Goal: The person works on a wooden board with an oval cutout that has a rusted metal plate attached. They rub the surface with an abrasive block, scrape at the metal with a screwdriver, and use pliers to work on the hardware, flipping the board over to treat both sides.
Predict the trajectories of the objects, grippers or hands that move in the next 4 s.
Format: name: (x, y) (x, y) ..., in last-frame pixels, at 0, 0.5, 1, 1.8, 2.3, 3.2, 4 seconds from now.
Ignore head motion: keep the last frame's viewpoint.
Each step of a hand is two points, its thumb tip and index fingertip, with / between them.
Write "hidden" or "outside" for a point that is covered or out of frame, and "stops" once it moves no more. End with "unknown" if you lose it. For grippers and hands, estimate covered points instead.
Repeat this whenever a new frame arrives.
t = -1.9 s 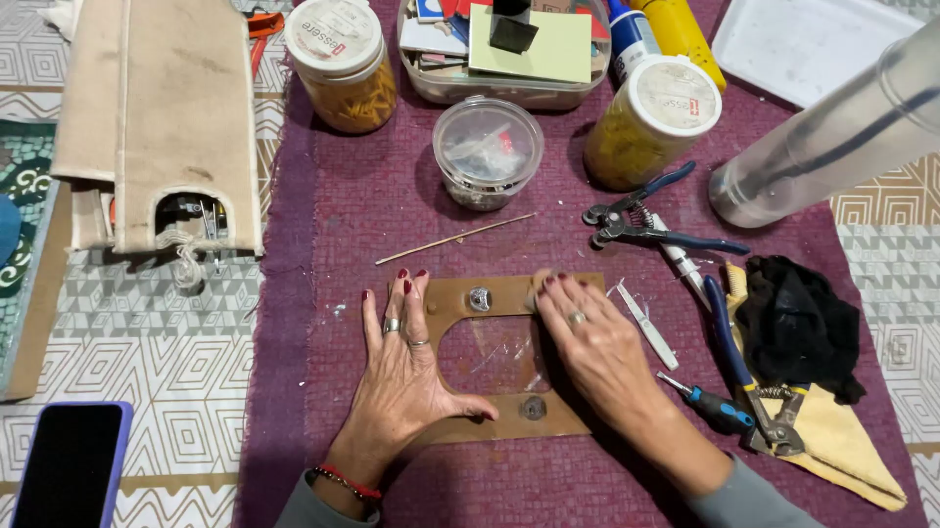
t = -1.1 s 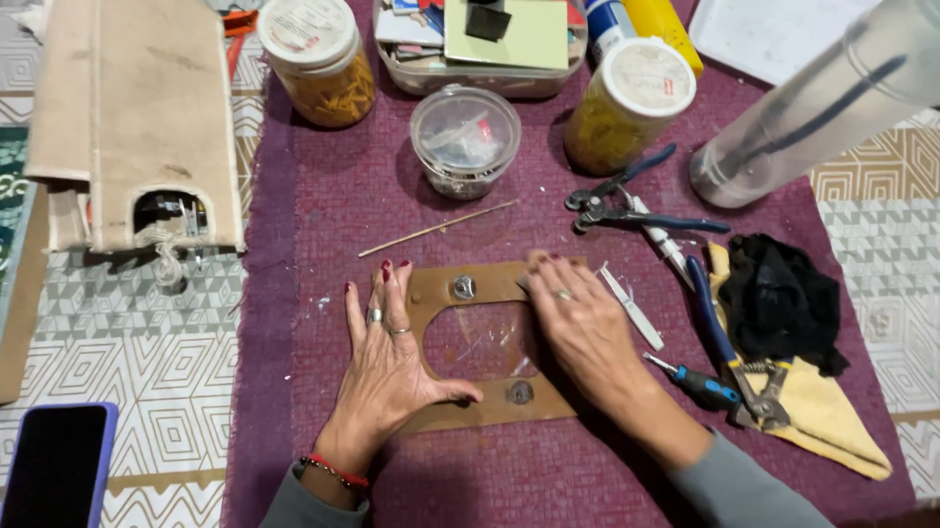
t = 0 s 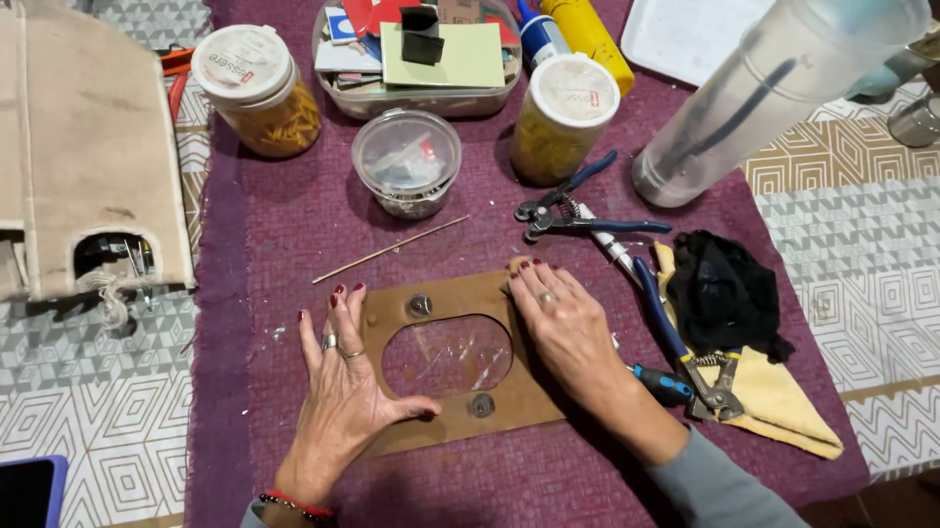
worn sandpaper piece: (519, 268) (519, 271) (528, 311) (494, 292) (462, 270) (441, 302) (466, 308)
right hand: (526, 308)/(517, 264) (533, 318)/(520, 277) (550, 363)/(528, 324) (529, 330)/(498, 299) (495, 312)/(465, 273) (480, 347)/(444, 312) (498, 345)/(467, 319)

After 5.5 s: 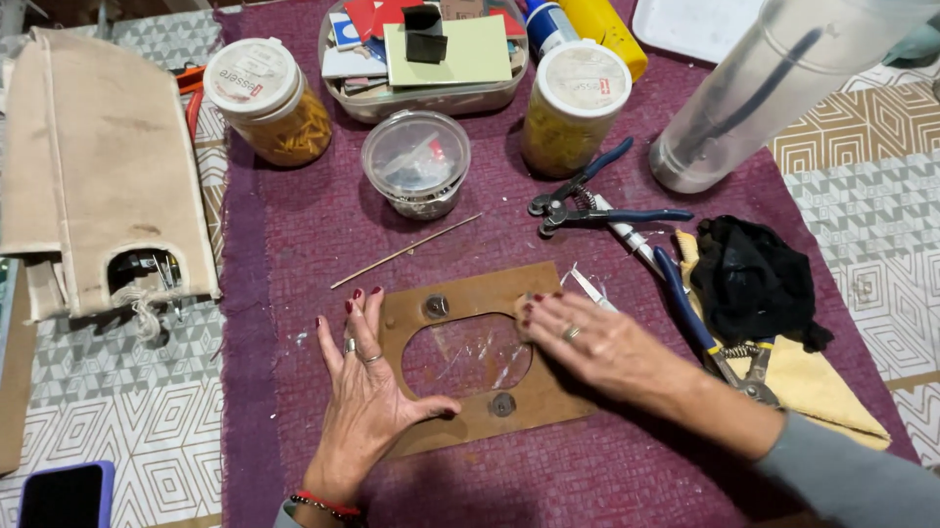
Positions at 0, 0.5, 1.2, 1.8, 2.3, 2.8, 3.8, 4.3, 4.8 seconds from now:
worn sandpaper piece: (523, 311) (542, 274) (552, 307) (532, 299) (541, 328) (528, 295) (532, 354) (558, 364) (550, 356)
right hand: (565, 342)/(525, 318) (573, 315)/(548, 282) (591, 352)/(558, 317) (567, 336)/(532, 308) (600, 358)/(549, 338) (575, 333)/(535, 301) (594, 395)/(544, 365) (615, 394)/(567, 374) (590, 402)/(553, 366)

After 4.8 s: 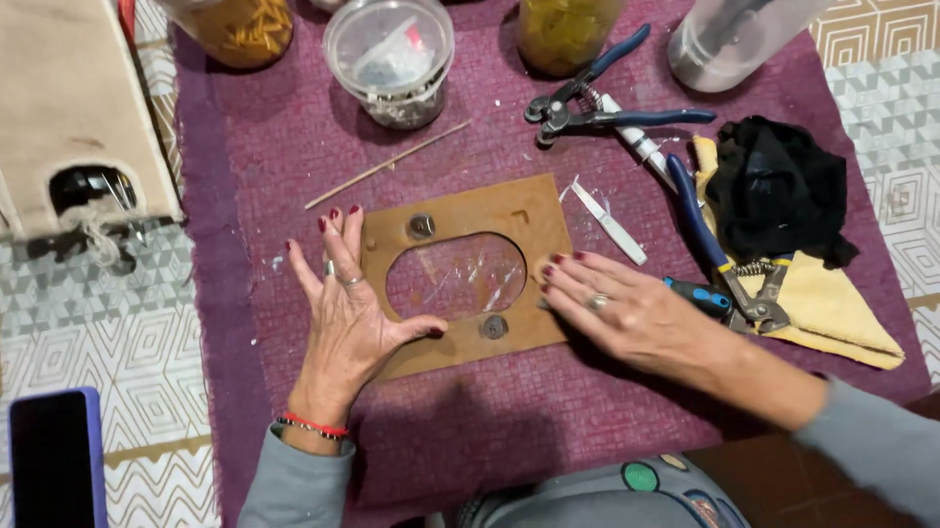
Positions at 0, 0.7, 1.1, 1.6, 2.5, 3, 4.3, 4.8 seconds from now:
worn sandpaper piece: (543, 274) (541, 324) (560, 318) (566, 268) (550, 327) (506, 343) (599, 336) (610, 288)
left hand: (452, 335)/(329, 227) (453, 336)/(332, 225) (454, 339)/(339, 224) (452, 333)/(345, 223) (451, 329)/(337, 224) (454, 330)/(342, 221) (453, 336)/(341, 221) (418, 323)/(325, 264)
right hand: (584, 322)/(546, 284) (589, 360)/(551, 335) (602, 352)/(566, 330) (602, 310)/(569, 274) (567, 382)/(551, 338) (524, 397)/(510, 357) (634, 361)/(613, 313) (638, 296)/(618, 258)

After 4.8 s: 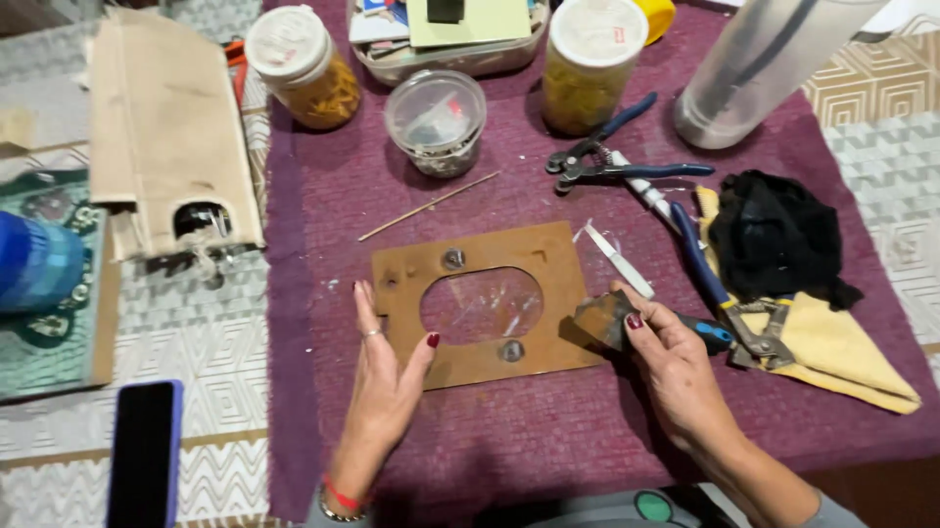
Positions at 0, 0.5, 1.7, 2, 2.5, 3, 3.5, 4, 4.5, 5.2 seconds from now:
rusty plate with oval cutout: (480, 305) (483, 325) (455, 309) (458, 317) (471, 317) (463, 309) (454, 307) (455, 305) (447, 305) (441, 308)
worn sandpaper piece: (604, 318) (576, 318) (608, 287) (558, 300) (533, 336) (516, 360) (486, 386) (497, 345) (464, 404) (474, 390)
left hand: (432, 345)/(356, 291) (371, 344)/(338, 304) (382, 398)/(373, 360) (398, 410)/(389, 385) (377, 418)/(406, 426) (494, 431)/(376, 368) (496, 421)/(372, 359) (498, 437)/(373, 358) (500, 452)/(363, 365) (473, 456)/(358, 367)
right hand: (628, 325)/(612, 292) (601, 320)/(580, 313) (613, 285)/(602, 273) (581, 331)/(568, 305) (554, 358)/(543, 339) (545, 383)/(517, 374) (506, 426)/(482, 400) (521, 376)/(500, 358) (492, 439)/(471, 411) (496, 424)/(471, 400)

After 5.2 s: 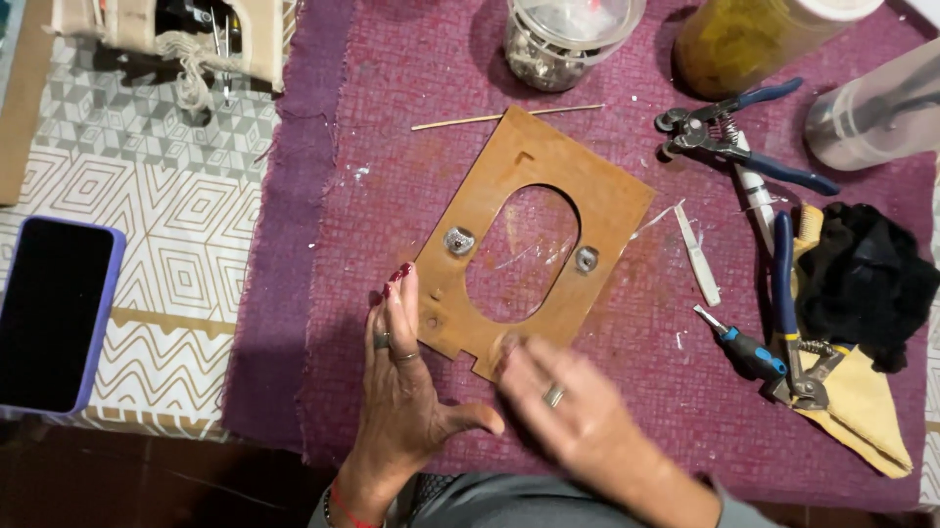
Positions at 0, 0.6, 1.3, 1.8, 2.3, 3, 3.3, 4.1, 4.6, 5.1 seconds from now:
rusty plate with oval cutout: (521, 254) (519, 261) (514, 260) (512, 258) (514, 256) (530, 260) (535, 262) stops
worn sandpaper piece: (507, 352) (542, 329) (507, 358) (471, 359) (496, 376) (536, 390) (554, 352) (541, 352) (569, 308) (570, 288)
left hand: (507, 435)/(397, 293) (493, 418)/(402, 293) (460, 376)/(379, 285) (460, 370)/(377, 284) (449, 366)/(375, 284) (462, 363)/(388, 293) (462, 364)/(389, 297) stops
right hand: (520, 395)/(504, 363) (555, 361)/(541, 341) (539, 403)/(514, 368) (499, 395)/(473, 378) (530, 417)/(502, 394) (562, 424)/(546, 397) (569, 394)/(557, 368) (559, 394)/(545, 367) (587, 332)/(569, 306) (577, 330)/(569, 295)

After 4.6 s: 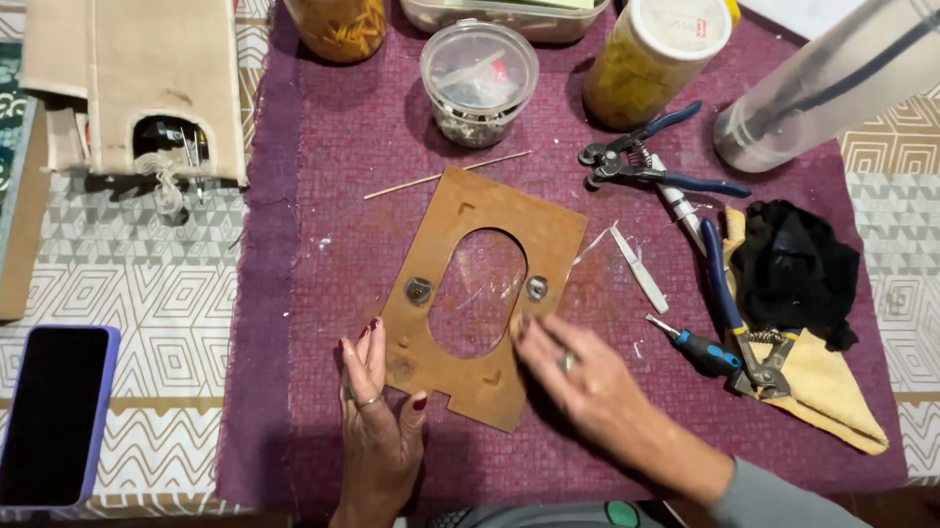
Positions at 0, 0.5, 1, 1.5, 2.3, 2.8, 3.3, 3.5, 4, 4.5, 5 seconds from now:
rusty plate with oval cutout: (476, 293) (477, 289) (479, 286) (498, 312) (468, 310) (477, 319) (472, 313) stops
worn sandpaper piece: (520, 327) (517, 309) (602, 349) (594, 380) (492, 238) (570, 198) (575, 349) (566, 352) (548, 358) (525, 349) (548, 341)
left hand: (426, 397)/(352, 345) (427, 391)/(351, 343) (415, 379)/(346, 333) (403, 352)/(422, 325) (522, 440)/(502, 398) (512, 466)/(544, 452) (433, 421)/(344, 367) (422, 419)/(352, 366) (459, 417)/(365, 364) (454, 412)/(367, 366) (449, 412)/(365, 369)
right hand: (543, 347)/(517, 325) (532, 346)/(517, 315) (627, 343)/(607, 330) (614, 365)/(583, 354) (511, 222)/(514, 237) (602, 198)/(590, 180) (592, 382)/(578, 366) (569, 394)/(557, 376) (567, 383)/(557, 364) (543, 380)/(535, 339) (559, 389)/(550, 361)

